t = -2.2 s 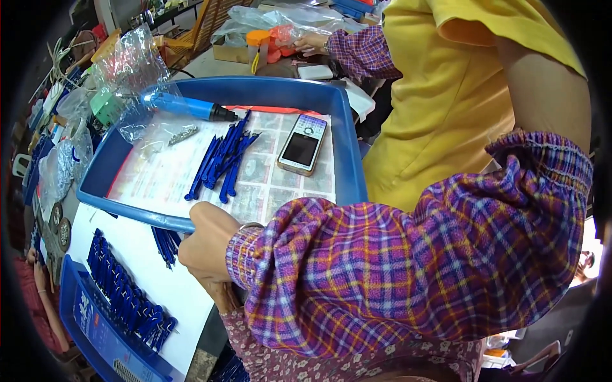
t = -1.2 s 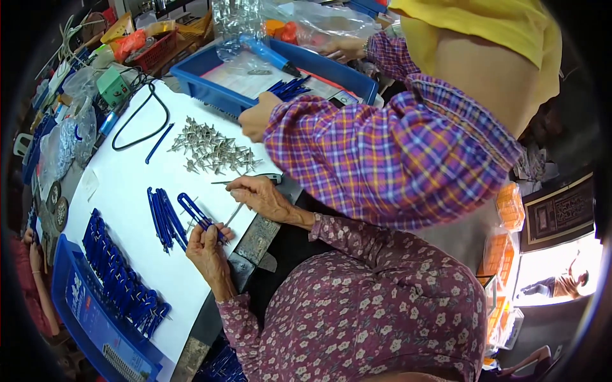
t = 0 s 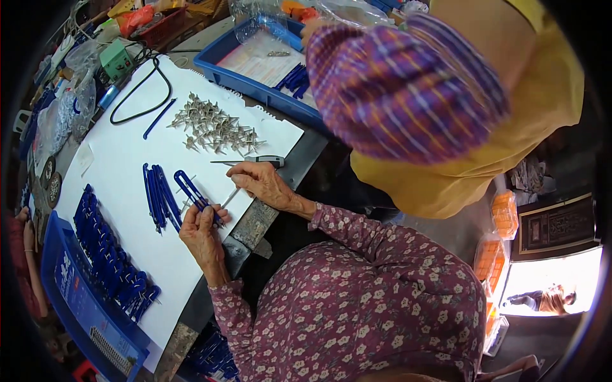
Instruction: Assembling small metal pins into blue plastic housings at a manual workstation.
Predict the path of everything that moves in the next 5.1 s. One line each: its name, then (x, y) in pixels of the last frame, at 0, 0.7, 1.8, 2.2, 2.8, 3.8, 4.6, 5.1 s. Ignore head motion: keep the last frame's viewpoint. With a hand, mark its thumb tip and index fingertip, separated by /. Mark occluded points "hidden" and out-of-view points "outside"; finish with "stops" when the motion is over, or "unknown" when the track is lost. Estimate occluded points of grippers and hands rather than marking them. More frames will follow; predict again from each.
blue U-shaped plastic assembly with pins: (198, 198) (206, 196) (213, 193) (217, 194) (215, 196) (215, 196) (214, 198) (206, 201)
blue tray lined with newspaper: (273, 69) (273, 69) (307, 73) (302, 72) (293, 73) (296, 80) stops
clear plastic bag: (349, 11) (349, 11) (349, 11) (349, 11) (349, 11) (349, 11) (347, 36) (336, 30)
left hand: (207, 207)/(209, 202) (218, 206)/(218, 203) (223, 203)/(223, 202) (226, 204)/(226, 201) (224, 205)/(225, 203) (225, 207)/(224, 203) (224, 209)/(223, 208) (218, 213)/(215, 210)
right hand: (236, 179)/(231, 176) (325, 127)/(318, 122) (358, 113)/(356, 107) (354, 112)/(352, 110) (352, 106)/(343, 110) (375, 73)/(391, 73) (365, 41)/(367, 46) (339, 44)/(342, 45)

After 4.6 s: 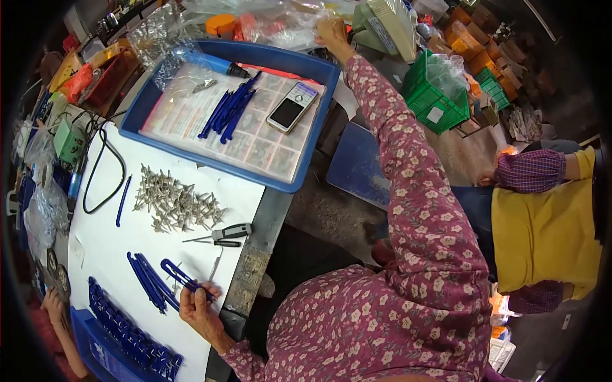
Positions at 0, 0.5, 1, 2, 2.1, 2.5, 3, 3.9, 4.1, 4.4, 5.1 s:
white rectangular power bank: hidden hidden hidden (299, 55) (315, 57) (342, 65) (384, 125) (464, 187) (466, 182) (511, 210) (487, 217)
clear plastic bag: (285, 29) (272, 25) (293, 37) stops
left hand: (198, 289)/(198, 285) (195, 291)/(193, 286) (194, 292)/(192, 288) (194, 294)/(194, 290) (194, 294)/(194, 290) (193, 297)/(194, 293) (201, 299)/(196, 292) (174, 280)/(170, 272) (175, 282)/(170, 275) (178, 278)/(173, 270) (179, 271)/(173, 264)
right hand: (314, 25)/(318, 30) (284, 36)/(288, 36) (298, 50)/(300, 56) (312, 52)/(309, 52) (325, 53)/(323, 54) (347, 61)/(351, 62) (395, 141)/(397, 132) (458, 195)/(459, 196) (458, 188)/(459, 189) (500, 211)/(500, 212) (482, 222)/(483, 223)

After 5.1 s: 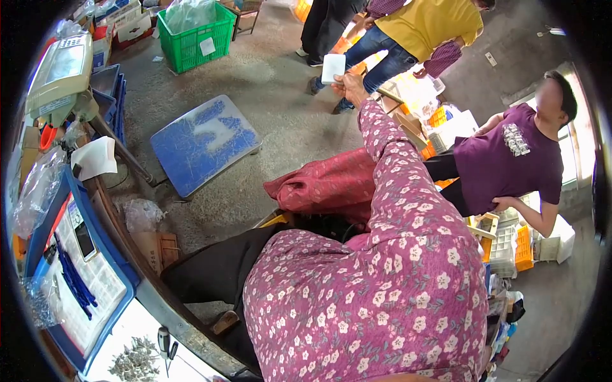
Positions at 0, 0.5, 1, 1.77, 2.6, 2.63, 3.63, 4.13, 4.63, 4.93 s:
white rectangular power bank: (334, 69) (265, 85) (41, 126) (24, 181) (55, 137) (54, 139) (66, 135) hidden hidden hidden
clear plastic bag: (40, 189) (40, 189) (40, 189) (32, 198) (28, 187) (27, 189) hidden hidden hidden hidden
right hand: (334, 77)/(335, 76) (277, 95)/(275, 91) (60, 122)/(52, 100) (29, 173)/(25, 164) (64, 136)/(67, 129) (64, 139)/(66, 132) (75, 131)/(83, 131) (69, 143)/(76, 144) (76, 114)/(80, 117) (89, 115)/(87, 114)

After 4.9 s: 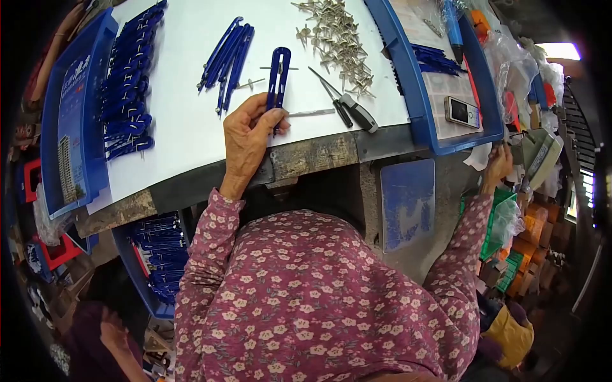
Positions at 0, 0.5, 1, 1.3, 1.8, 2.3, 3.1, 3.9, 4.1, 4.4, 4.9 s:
blue U-shaped plastic assembly with pins: (277, 84) (267, 87) (265, 84) (266, 90) (269, 100) (262, 115) (256, 118) (220, 154) (208, 149) (187, 140) (124, 67)
left hand: (279, 110)/(280, 99) (274, 109)/(279, 101) (273, 104)/(278, 94) (282, 111)/(288, 102) (283, 123)/(291, 112) (269, 143)/(276, 130) (256, 145)/(261, 130) (229, 166)/(238, 155) (218, 163)/(228, 152) (188, 151)/(200, 140) (116, 144)/(115, 123)
right hand: (500, 145)/(500, 142) (430, 116)/(433, 102) (311, 80)/(304, 72) (300, 65)/(291, 43) (305, 62)/(277, 47) (268, 72)/(252, 53) (301, 73)/(295, 53) (270, 120)/(226, 103) (255, 117)/(215, 101) (236, 110)/(209, 97) (162, 60)/(170, 53)

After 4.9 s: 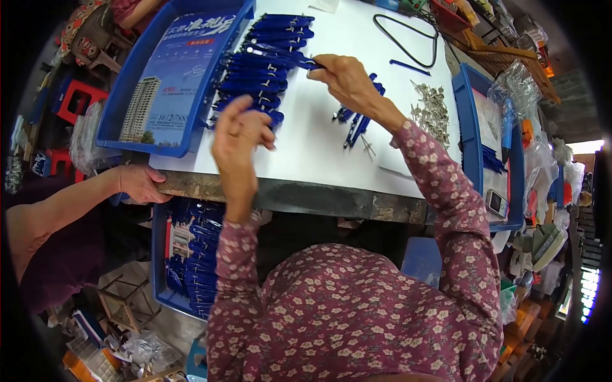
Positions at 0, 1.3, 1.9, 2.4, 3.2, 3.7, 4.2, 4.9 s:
blue plastic strip with hooked end: hidden hidden hidden (366, 100) (380, 122) (358, 197) (334, 176) (340, 181)
left hand: (260, 117)/(257, 98) (310, 158)/(311, 145) (309, 157)/(310, 147) (310, 159)/(312, 148) (309, 156)/(310, 146) (365, 182)/(374, 167) (343, 174)/(351, 160) (347, 167)/(357, 162)
right hand: (315, 75)/(320, 73) (368, 109)/(365, 95) (374, 76)/(370, 74) (382, 89)/(379, 86) (395, 119)/(393, 115) (370, 203)/(372, 191) (416, 171)/(417, 164) (418, 137)/(424, 136)

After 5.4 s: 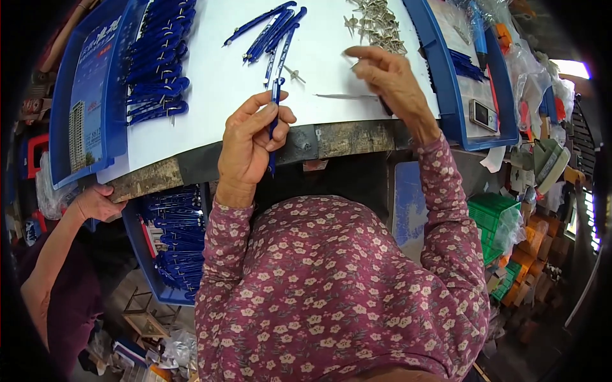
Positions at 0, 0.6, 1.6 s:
blue plastic strip with hooked end: (274, 124) (284, 124) (286, 118)
small metal pin with gear: (355, 68) (305, 99) (307, 105)
left hand: (271, 103)/(285, 94) (274, 97)/(294, 97) (290, 99)/(299, 96)
right hand: (359, 68)/(354, 60) (318, 100)/(307, 104) (315, 105)/(307, 106)

